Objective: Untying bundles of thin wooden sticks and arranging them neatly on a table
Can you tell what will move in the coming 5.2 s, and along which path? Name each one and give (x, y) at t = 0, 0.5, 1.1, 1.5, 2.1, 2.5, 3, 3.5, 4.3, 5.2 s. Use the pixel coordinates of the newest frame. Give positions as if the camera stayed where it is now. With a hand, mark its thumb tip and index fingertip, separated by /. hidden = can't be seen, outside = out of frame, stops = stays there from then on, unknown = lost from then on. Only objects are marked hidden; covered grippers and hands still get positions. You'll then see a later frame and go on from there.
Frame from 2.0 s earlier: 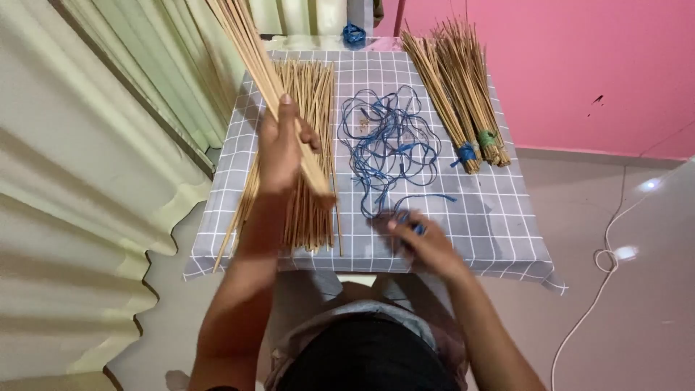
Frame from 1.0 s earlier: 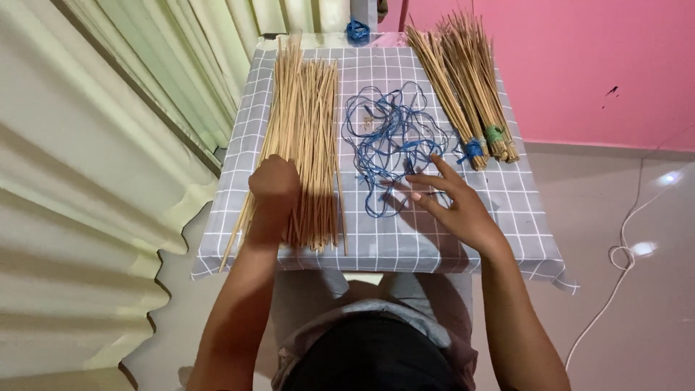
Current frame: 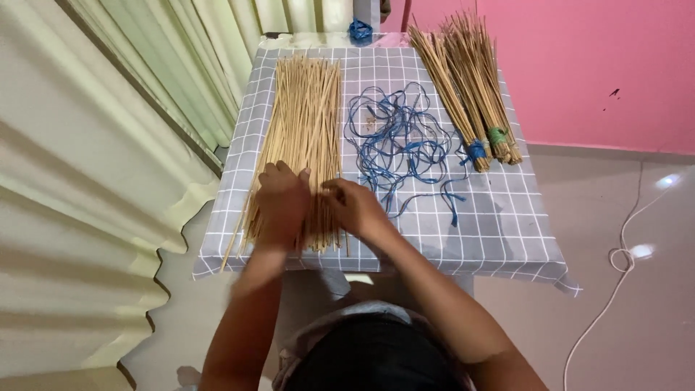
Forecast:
bundle of thin sticks with blue tie: (451, 103) (451, 103) (451, 103) (451, 103) (451, 98) (458, 84) (480, 72) (374, 108) (360, 105) (304, 108)
blue plastic string tie: (475, 151) (475, 151) (475, 151) (475, 151) (485, 154) (492, 156) (501, 158) (400, 238) (361, 230) (372, 226)
left hand: (312, 175)/(285, 175) (268, 182)/(261, 170) (281, 175)/(268, 163) (283, 171)/(273, 161) (303, 177)/(303, 165) (317, 188)/(317, 176) (352, 175)/(358, 163) (393, 122)/(407, 136) (378, 119)/(376, 138) (324, 113)/(345, 127)
right hand: (323, 201)/(319, 188) (300, 185)/(318, 172) (311, 176)/(329, 168) (341, 174)/(343, 171) (464, 122)/(477, 128) (471, 115)/(484, 115) (494, 113)/(486, 123) (390, 180)/(378, 190) (372, 228)/(364, 218) (407, 210)/(390, 208)

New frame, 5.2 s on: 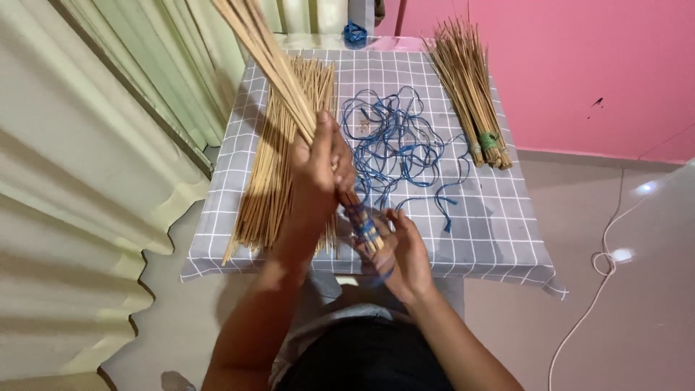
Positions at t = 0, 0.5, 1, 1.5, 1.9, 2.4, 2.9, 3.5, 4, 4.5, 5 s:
bundle of thin sticks with blue tie: (299, 109) (289, 104) (261, 113) (276, 129) (283, 140) hidden hidden hidden hidden hidden hidden
blue plastic string tie: (365, 228) (376, 255) (513, 89) (414, 151) hidden hidden hidden hidden hidden hidden hidden
left hand: (319, 115)/(339, 129) (312, 111)/(332, 123) (279, 136)/(281, 149) (285, 152)/(267, 153) (298, 167)/(274, 165) (285, 153)/(266, 149) (284, 172)/(283, 161) (288, 171)/(283, 144) (282, 166)/(284, 144) stops
right hand: (400, 213)/(382, 210) (368, 259)/(360, 259) (492, 89)/(478, 90) (402, 157)/(417, 147) (317, 169)/(316, 157) (309, 157)/(319, 142) (281, 149)/(305, 134) (291, 159)/(305, 136) (283, 155)/(307, 133) (295, 164)/(310, 135) (293, 159)/(303, 127)

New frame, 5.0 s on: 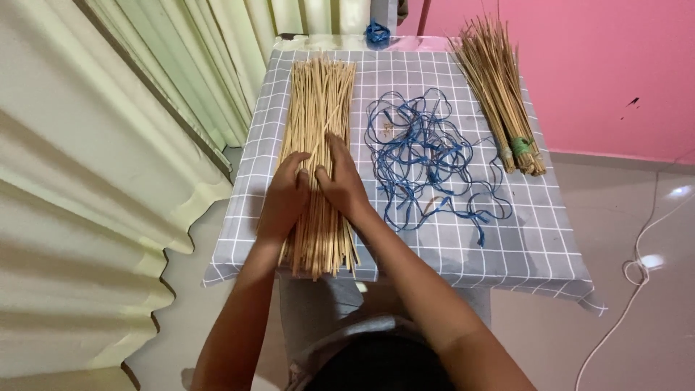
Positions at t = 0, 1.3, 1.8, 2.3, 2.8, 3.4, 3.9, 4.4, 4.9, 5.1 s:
left hand: (303, 170)/(311, 153) (304, 174)/(305, 152) (311, 173)/(314, 155) (314, 170)/(309, 150) (313, 169)/(308, 152) (338, 183)/(332, 161) (334, 178)/(329, 159) (305, 165)/(297, 156) (322, 175)/(300, 155) (321, 173)/(300, 152)
right hand: (317, 165)/(327, 132) (316, 160)/(329, 134) (322, 145)/(329, 131) (324, 150)/(346, 135) (333, 151)/(350, 138) (338, 152)/(348, 132) (338, 151)/(350, 135) (333, 148)/(348, 134) (329, 146)/(344, 128) (333, 146)/(345, 129)

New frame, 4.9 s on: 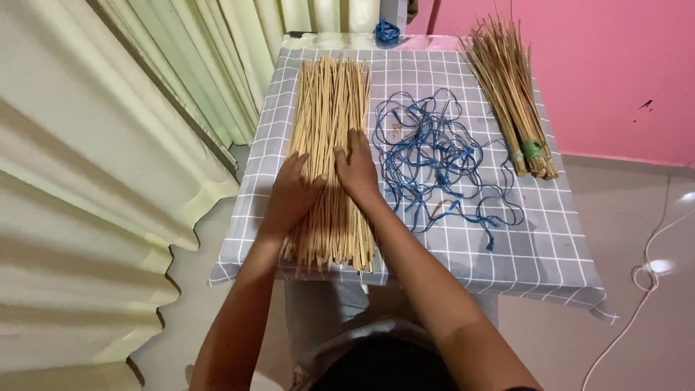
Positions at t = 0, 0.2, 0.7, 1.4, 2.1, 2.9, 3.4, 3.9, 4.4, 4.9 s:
bundle of thin sticks with green tie: (511, 102) (511, 102) (511, 102) (518, 91) (520, 92) (439, 118) (376, 131) (405, 122) (400, 121) (373, 121)
green plastic string tie: (532, 148) (532, 148) (532, 148) hidden hidden (473, 251) (402, 259) (391, 259) (385, 251) (388, 296)
left hand: (328, 176)/(307, 155) (328, 174)/(306, 152) (328, 174)/(314, 153) (346, 295)/(363, 295) (344, 293)/(367, 294) (413, 235)/(427, 244) (416, 153)/(412, 173) (430, 152)/(423, 169) (424, 151)/(424, 168) (401, 138)/(408, 156)
right hand: (337, 146)/(351, 129) (340, 147)/(353, 130) (343, 155)/(351, 136) (520, 126)/(541, 132) (539, 126)/(553, 132) (473, 207)/(450, 217) (430, 224)/(413, 233) (415, 260)/(399, 256) (404, 267)/(405, 261) (402, 250)/(394, 247)

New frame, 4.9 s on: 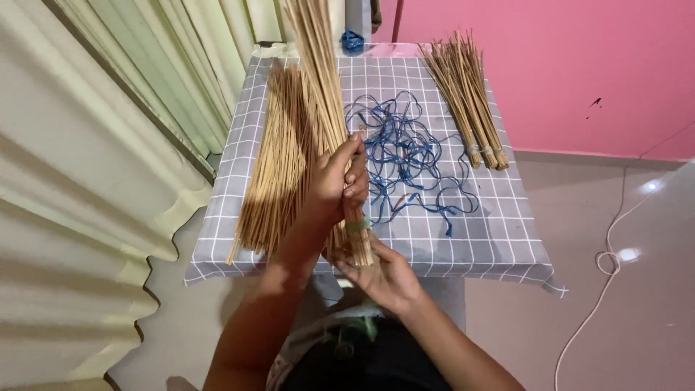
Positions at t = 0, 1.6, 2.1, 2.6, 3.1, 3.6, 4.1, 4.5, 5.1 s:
bundle of thin sticks with green tie: (331, 119) (270, 125) (281, 129) (281, 135) (285, 137) (290, 137) (295, 138) (296, 146) hidden
green plastic string tie: (356, 282) hidden (547, 59) (461, 185) stops
left hand: (355, 133)/(363, 149) (294, 157)/(292, 170) (298, 163)/(282, 166) (298, 167)/(283, 162) (298, 170)/(285, 166) (298, 170)/(288, 168) (300, 167)/(291, 167) (297, 168)/(290, 167) (308, 163)/(293, 166)

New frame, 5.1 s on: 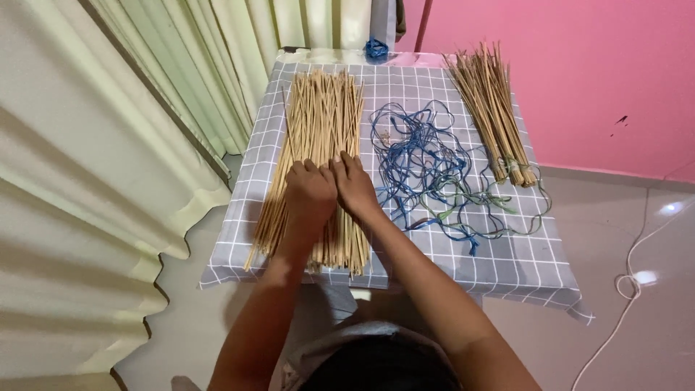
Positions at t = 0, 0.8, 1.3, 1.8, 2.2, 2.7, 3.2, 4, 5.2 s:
left hand: (330, 171)/(315, 174) (315, 167)/(306, 152) (319, 170)/(303, 151) (315, 169)/(307, 149) (323, 170)/(307, 149) (325, 170)/(308, 149) (326, 168)/(305, 148) (299, 204)/(304, 192) (321, 282)/(319, 231)
right hand: (335, 156)/(340, 153) (324, 166)/(341, 155) (320, 167)/(341, 156) (312, 172)/(339, 155) (328, 172)/(342, 154) (332, 165)/(341, 153) (336, 161)/(351, 149) (348, 199)/(351, 179) (320, 281)/(331, 231)

